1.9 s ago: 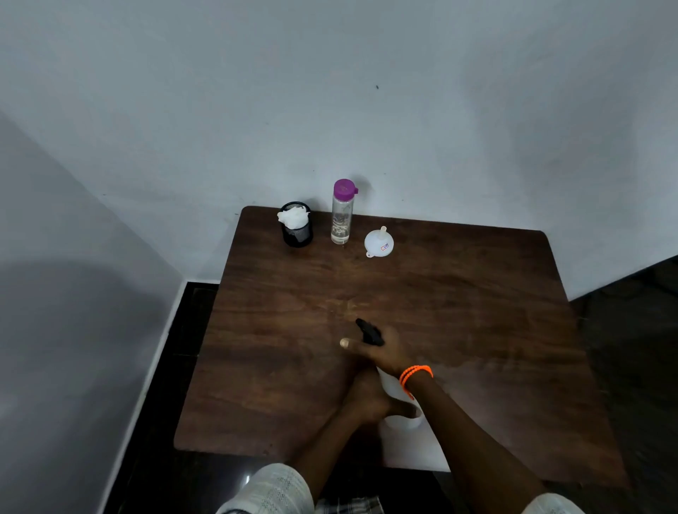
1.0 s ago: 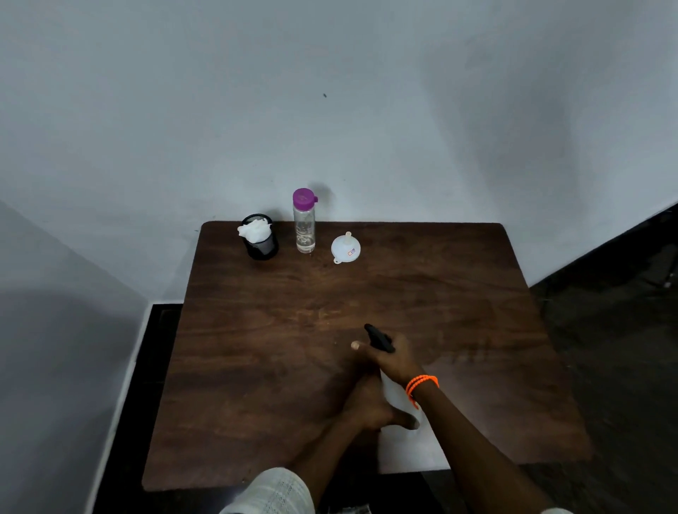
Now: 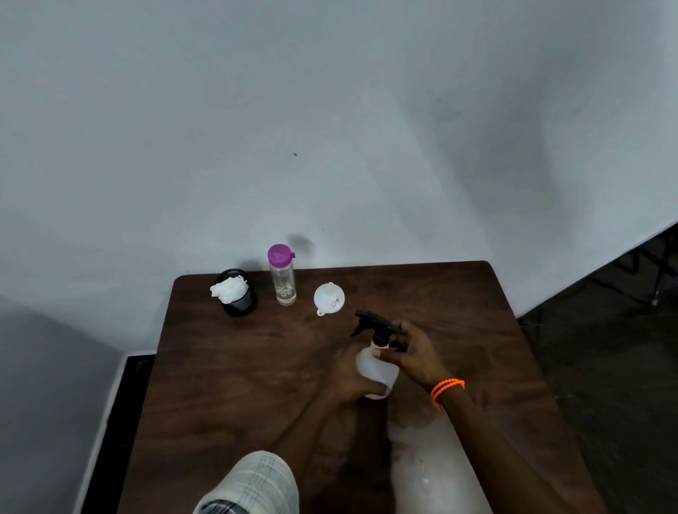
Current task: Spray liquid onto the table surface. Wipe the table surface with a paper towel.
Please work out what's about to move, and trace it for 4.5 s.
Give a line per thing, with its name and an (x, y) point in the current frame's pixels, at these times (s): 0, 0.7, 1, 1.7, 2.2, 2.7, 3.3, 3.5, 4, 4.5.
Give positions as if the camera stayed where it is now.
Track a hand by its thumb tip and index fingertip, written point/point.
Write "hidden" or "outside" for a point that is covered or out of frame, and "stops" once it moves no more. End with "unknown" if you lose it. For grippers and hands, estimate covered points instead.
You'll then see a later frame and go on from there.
white spray bottle with black trigger: (377, 359) (380, 284) stops
folded white paper towel: hidden hidden hidden hidden hidden hidden (242, 299) (255, 318) (263, 349) (258, 348)
left hand: (388, 392)/(371, 352) (391, 305)/(370, 280) (392, 301)/(365, 277) (316, 327)/(307, 320) (222, 304)/(223, 309) (219, 299)/(220, 304) (214, 295)/(224, 314) (227, 303)/(246, 312) (234, 342)/(225, 338) (252, 374)/(250, 349)
right hand: (377, 356)/(385, 337) (383, 286)/(393, 262) (384, 284)/(391, 263) (341, 323)/(349, 315) (238, 307)/(239, 312) (234, 304)/(233, 309) (256, 306)/(247, 303) (275, 319)/(263, 317) (309, 345)/(311, 344) (264, 377)/(259, 348)

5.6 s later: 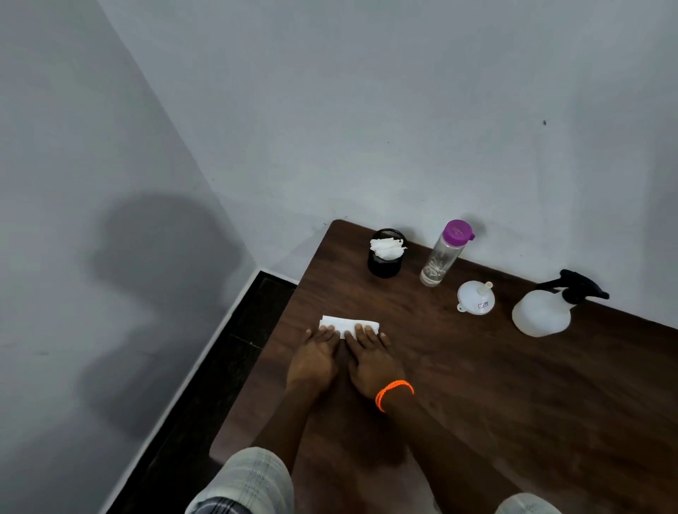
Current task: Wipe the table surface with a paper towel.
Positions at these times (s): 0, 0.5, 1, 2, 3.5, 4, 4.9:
folded white paper towel: (350, 327) (371, 394) (422, 354) (392, 364) (454, 327) (455, 392) (521, 377)
left hand: (333, 352)/(337, 324) (360, 434)/(357, 396) (412, 374)/(407, 347) (377, 385)/(378, 359) (434, 344)/(439, 324) (441, 421)/(444, 392) (505, 398)/(504, 370)
right hand: (350, 356)/(348, 328) (378, 430)/(371, 395) (422, 383)/(423, 354) (394, 397)/(391, 366) (450, 357)/(450, 329) (456, 434)/(451, 398) (515, 408)/(518, 377)

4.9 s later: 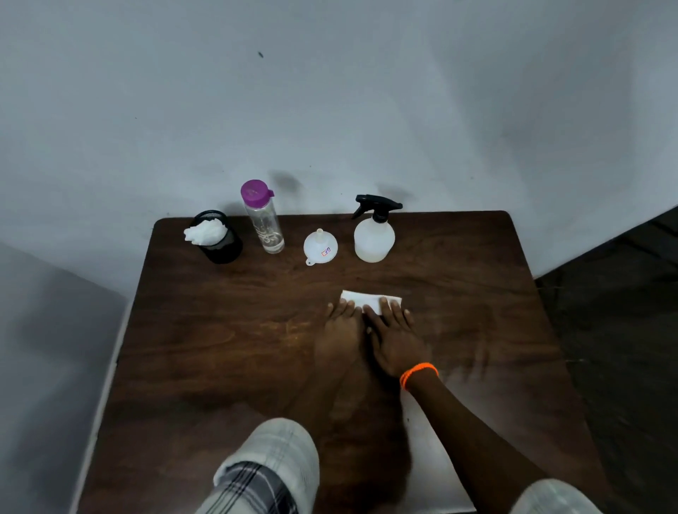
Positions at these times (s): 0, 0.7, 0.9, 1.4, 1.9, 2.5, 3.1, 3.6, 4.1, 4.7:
folded white paper towel: (371, 302) (350, 325) (372, 358) (424, 352) (407, 284) (400, 336) (452, 311) (402, 273) (345, 273) (264, 273)
left hand: (361, 326)/(358, 302) (339, 359)/(340, 328) (364, 401)/(371, 378) (407, 376)/(408, 345) (397, 301)/(393, 280) (396, 373)/(391, 357) (443, 333)/(438, 305) (395, 291)/(389, 273) (335, 288)/(331, 272) (249, 290)/(249, 271)
right hand: (372, 330)/(369, 303) (356, 360)/(349, 333) (381, 398)/(373, 367) (430, 384)/(424, 356) (405, 306)/(404, 288) (402, 368)/(399, 342) (452, 335)/(450, 313) (405, 289)/(406, 271) (346, 290)/(350, 271) (263, 291)/(270, 271)

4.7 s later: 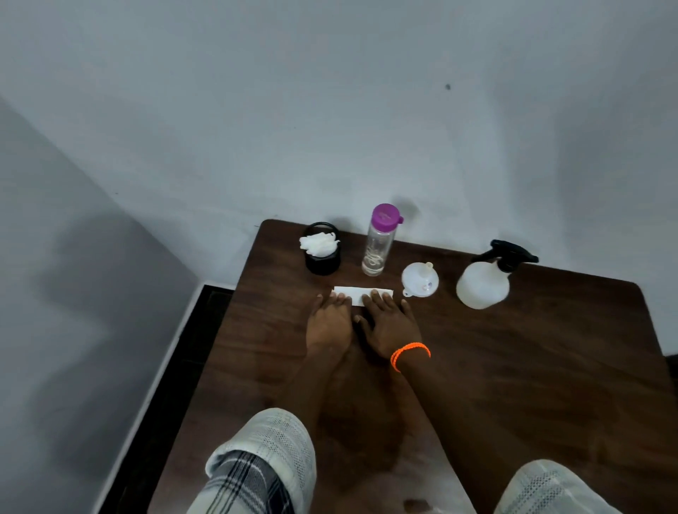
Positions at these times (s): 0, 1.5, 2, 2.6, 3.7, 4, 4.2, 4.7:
folded white paper towel: (361, 295) (273, 399) (384, 466) (518, 483) (532, 451) (541, 492) (526, 482) (379, 478)
left hand: (345, 309)/(346, 290) (258, 442)/(259, 405) (365, 511)/(367, 463) (500, 505)/(501, 473) (526, 473)/(518, 462) outside/(540, 490) outside/(522, 480) outside/(373, 485)
right hand: (359, 314)/(365, 294) (282, 434)/(281, 398) (392, 510)/(390, 466) outside/(537, 490) (529, 497)/(531, 454) outside/(544, 513) outside/(535, 489) outside/(386, 499)

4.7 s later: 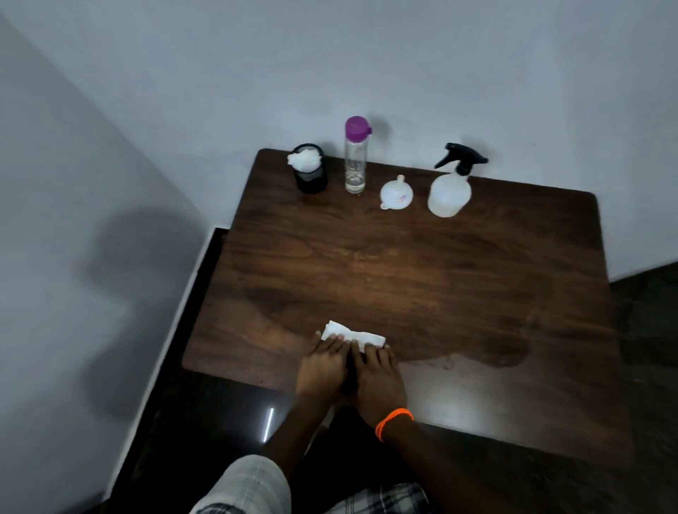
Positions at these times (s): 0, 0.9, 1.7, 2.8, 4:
folded white paper towel: (353, 337) (337, 350) (492, 343) (503, 245) outside
left hand: (349, 365)/(349, 345) (336, 385)/(332, 354) (477, 367)/(483, 340) (507, 267)/(510, 244) outside
right hand: (351, 391)/(358, 351) (343, 398)/(346, 368) (489, 381)/(494, 353) (507, 254)/(506, 239) outside

